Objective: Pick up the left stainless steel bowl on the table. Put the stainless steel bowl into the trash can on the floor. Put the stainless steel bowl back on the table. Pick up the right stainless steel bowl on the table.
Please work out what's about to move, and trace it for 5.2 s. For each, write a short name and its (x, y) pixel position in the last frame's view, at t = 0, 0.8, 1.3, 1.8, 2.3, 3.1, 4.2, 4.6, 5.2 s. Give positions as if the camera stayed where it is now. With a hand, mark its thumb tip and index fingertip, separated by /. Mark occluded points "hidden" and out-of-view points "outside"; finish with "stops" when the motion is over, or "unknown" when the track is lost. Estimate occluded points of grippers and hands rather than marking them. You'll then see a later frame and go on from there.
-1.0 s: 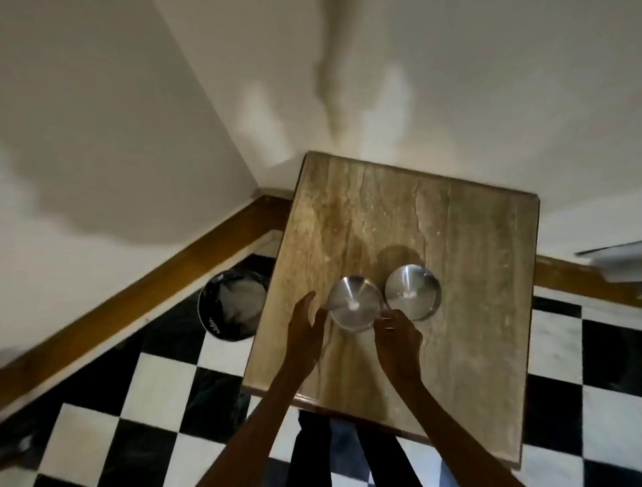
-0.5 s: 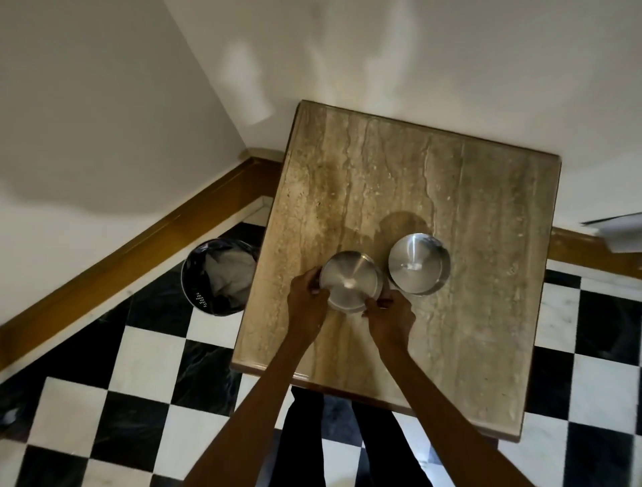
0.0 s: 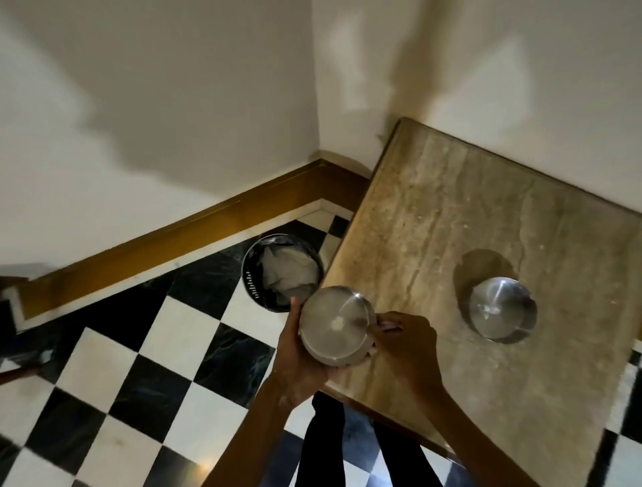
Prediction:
stainless steel bowl: (337, 325) (276, 275) (273, 269) (278, 271) (277, 272) (319, 267) (477, 199) stops
stainless steel bowl: (502, 309) (502, 309) (502, 309) (502, 309) (502, 309) (502, 309) (502, 309) (479, 311) (359, 317)
left hand: (298, 299)/(344, 306) (279, 265)/(276, 271) (292, 287)/(260, 248) (297, 291)/(264, 250) (294, 286)/(259, 249) (294, 240)/(317, 244) (471, 191)/(489, 189) (470, 285)/(480, 286) (337, 295)/(355, 301)
right hand: (367, 328)/(374, 342) (283, 259)/(279, 246) (261, 313)/(262, 267) (266, 313)/(268, 266) (266, 306)/(267, 263) (336, 259)/(338, 235) (513, 234)/(516, 214) (524, 311)/(520, 301) (398, 315)/(391, 301)

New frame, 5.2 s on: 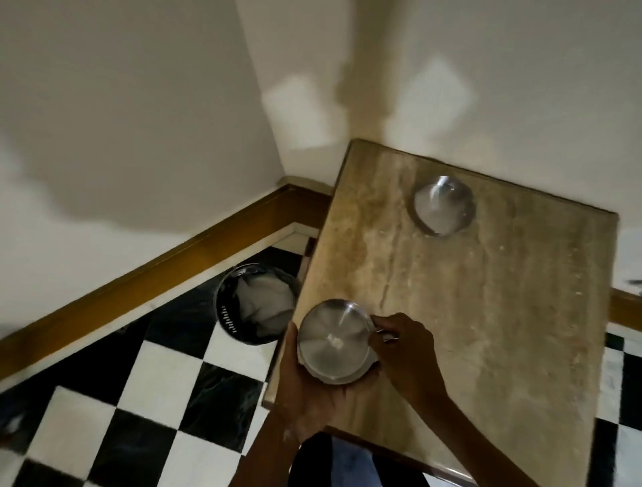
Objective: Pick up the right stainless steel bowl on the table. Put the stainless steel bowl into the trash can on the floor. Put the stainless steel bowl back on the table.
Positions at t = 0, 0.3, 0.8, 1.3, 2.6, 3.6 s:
stainless steel bowl: (337, 341) (262, 317) (257, 300) (255, 300) (256, 298) (481, 260)
left hand: (309, 323)/(331, 325) (222, 304)/(263, 298) (265, 315)/(235, 281) (267, 317)/(232, 276) (215, 288)/(251, 281) (471, 244)/(473, 248)
right hand: (373, 336)/(364, 322) (279, 308)/(272, 312) (221, 310)/(232, 266) (236, 336)/(242, 287) (266, 291)/(268, 269) (522, 272)/(525, 258)

